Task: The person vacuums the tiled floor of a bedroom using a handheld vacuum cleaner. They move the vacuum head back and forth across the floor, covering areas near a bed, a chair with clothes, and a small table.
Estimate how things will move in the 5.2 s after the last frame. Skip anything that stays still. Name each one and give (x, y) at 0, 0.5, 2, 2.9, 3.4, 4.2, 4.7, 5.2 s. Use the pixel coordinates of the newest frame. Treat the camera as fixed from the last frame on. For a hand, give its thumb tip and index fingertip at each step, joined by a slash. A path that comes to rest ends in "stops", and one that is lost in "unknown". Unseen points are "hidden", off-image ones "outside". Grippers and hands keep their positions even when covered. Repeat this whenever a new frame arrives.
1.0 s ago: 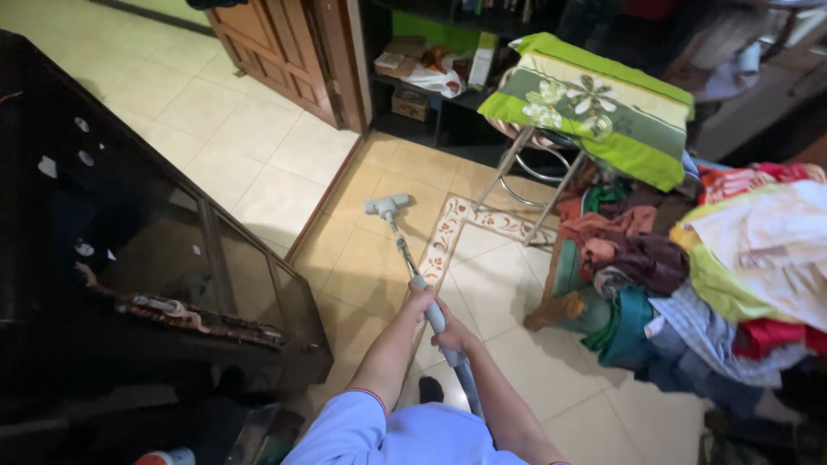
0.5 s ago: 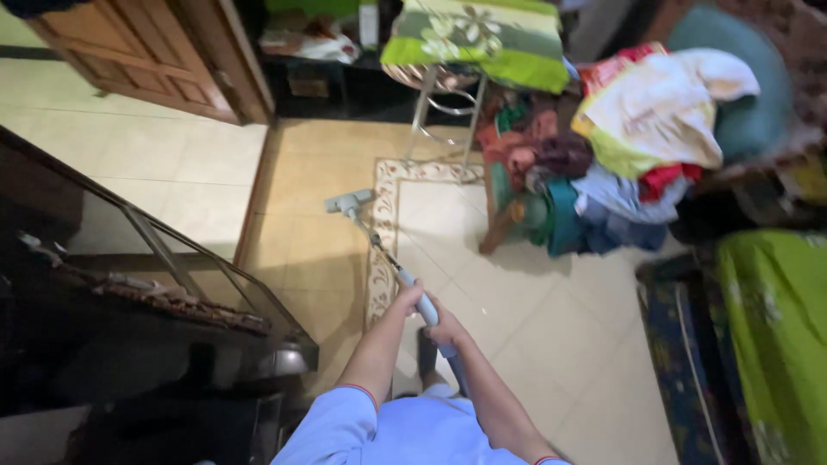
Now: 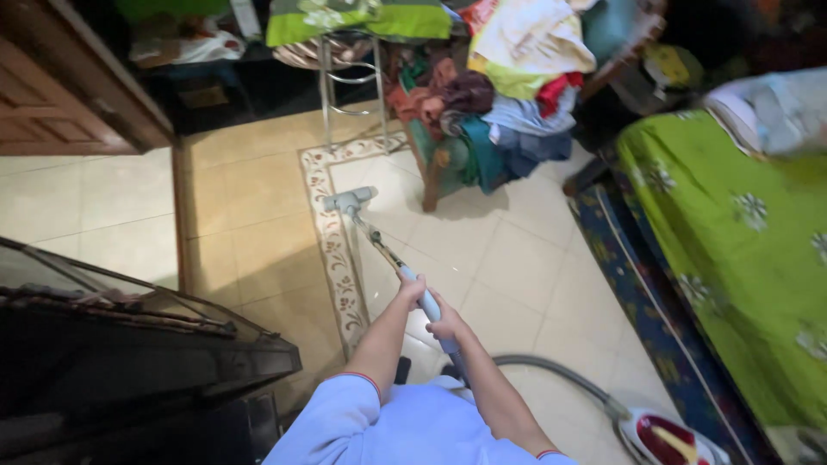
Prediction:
grey vacuum wand with floor head and hose: (397, 262) (441, 322) (560, 305) (574, 215) (581, 192) (553, 226) (563, 271) (609, 354)
left hand: (421, 272)/(396, 266) (468, 327)/(437, 316) (577, 326)/(550, 305) (591, 240)/(566, 224) (591, 208)/(567, 197) (558, 254)/(542, 235) (572, 307)/(559, 281) (603, 398)/(594, 366)
right hand: (421, 329)/(423, 284) (467, 396)/(469, 349) (550, 355)/(572, 337) (575, 248)/(584, 247) (583, 214)/(591, 213) (539, 252)/(552, 254) (550, 297)/(561, 305) (595, 368)/(604, 381)

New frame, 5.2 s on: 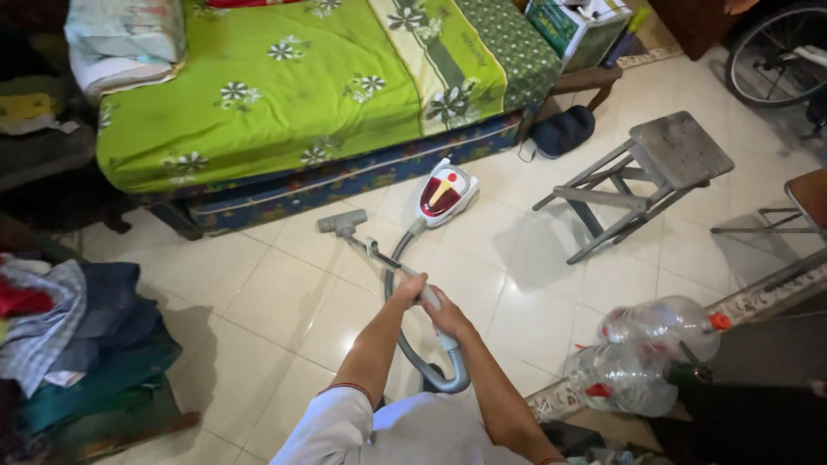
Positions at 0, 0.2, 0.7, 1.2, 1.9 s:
grey vacuum wand with floor head and hose: (394, 266) (421, 250) (409, 227) (407, 230) (357, 277)
left hand: (432, 272)/(403, 267) (450, 258)/(432, 259) (435, 241)/(410, 238) (425, 246)/(408, 249) (377, 277)/(360, 285)
right hand: (413, 300)/(422, 285) (434, 295)/(446, 266) (437, 280)/(435, 246) (438, 288)/(432, 252) (411, 328)/(387, 294)

